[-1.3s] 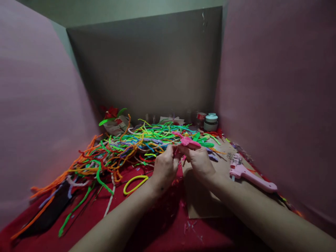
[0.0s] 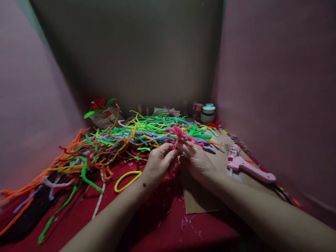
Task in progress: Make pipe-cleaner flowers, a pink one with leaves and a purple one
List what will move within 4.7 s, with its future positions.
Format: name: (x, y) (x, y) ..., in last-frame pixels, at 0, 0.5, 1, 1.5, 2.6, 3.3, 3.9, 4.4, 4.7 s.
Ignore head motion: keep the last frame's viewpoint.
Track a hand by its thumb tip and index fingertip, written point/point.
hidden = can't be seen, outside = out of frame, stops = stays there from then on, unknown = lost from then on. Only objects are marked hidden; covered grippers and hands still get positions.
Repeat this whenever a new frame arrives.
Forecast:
left hand: (180, 150)/(179, 156) (179, 147)/(176, 154) (179, 153)/(181, 151) (173, 152)/(177, 150) (175, 152)/(178, 155) (179, 149)/(179, 156) (176, 152)/(178, 155) (180, 148)/(178, 156) (178, 148)/(180, 155)

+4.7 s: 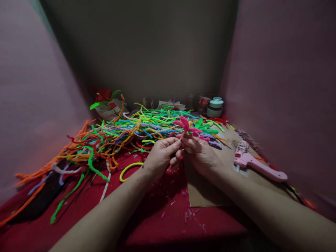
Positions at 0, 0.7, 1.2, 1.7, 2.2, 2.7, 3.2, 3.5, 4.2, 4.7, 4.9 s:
left hand: (184, 141)/(185, 148) (183, 144)/(185, 150) (182, 148)/(185, 151) (183, 149)/(185, 153) (181, 151)/(183, 156) (185, 149)/(186, 155) (182, 151)/(185, 158) (186, 146)/(186, 151) (182, 142)/(182, 150) (181, 142)/(183, 147) (184, 144)/(185, 151)

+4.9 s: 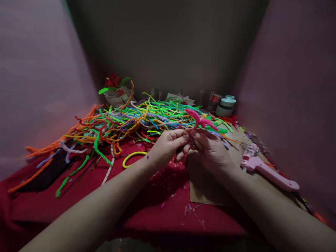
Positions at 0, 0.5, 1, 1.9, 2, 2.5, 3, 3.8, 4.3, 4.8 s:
left hand: (192, 138)/(192, 145) (183, 139)/(186, 143) (190, 134)/(188, 139) (187, 142)/(191, 141) (187, 138)/(190, 142) (189, 133)/(190, 139) (191, 138)/(189, 146) (189, 136)/(188, 144) (188, 140)/(188, 143) (188, 144)/(189, 141)

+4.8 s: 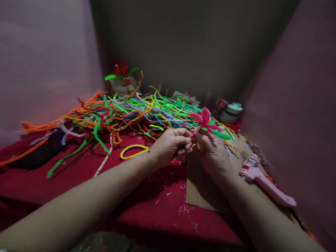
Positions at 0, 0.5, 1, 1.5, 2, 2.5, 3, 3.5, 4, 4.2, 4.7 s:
left hand: (191, 144)/(194, 141) (193, 141)/(194, 142) (191, 142)/(194, 143) (197, 137)/(193, 144) (195, 139)/(191, 143) (195, 139)/(195, 145) (188, 138)/(189, 140) (195, 135)/(190, 142) (196, 138)/(194, 142) (193, 140)/(190, 144) (195, 136)/(193, 139)

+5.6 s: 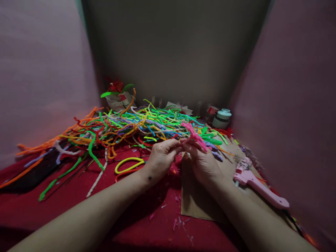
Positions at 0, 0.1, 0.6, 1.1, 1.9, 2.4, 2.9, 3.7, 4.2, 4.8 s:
pink pipe-cleaner flower: (193, 137) (194, 135) (192, 135) (193, 133) (196, 137) (193, 137) (193, 140) (185, 147) (190, 136) (196, 134)
left hand: (184, 149)/(186, 151) (184, 148)/(185, 152) (186, 147)/(183, 152) (186, 147)/(187, 150) (168, 124)/(172, 145) (179, 134)/(177, 153) (171, 128)/(172, 145) (170, 126)/(169, 140) (194, 158)/(192, 164) (188, 157)/(186, 156)
right hand: (185, 145)/(186, 142) (185, 146)/(185, 143) (185, 145)/(184, 145) (185, 145)/(183, 143) (192, 145)/(186, 146) (192, 145)/(186, 142) (189, 149)/(184, 148) (185, 152)/(181, 155) (188, 148)/(182, 144) (189, 143)/(185, 143)

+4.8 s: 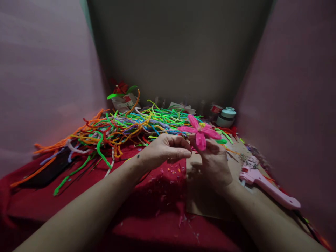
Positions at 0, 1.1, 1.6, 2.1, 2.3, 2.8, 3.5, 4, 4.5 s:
left hand: (192, 154)/(191, 153) (190, 143)/(187, 149) (190, 145)/(189, 151) (191, 147)/(190, 154) (193, 145)/(189, 152) (193, 146)/(193, 153) (189, 146)/(188, 149) (190, 144)/(185, 154) (189, 147)/(189, 151)

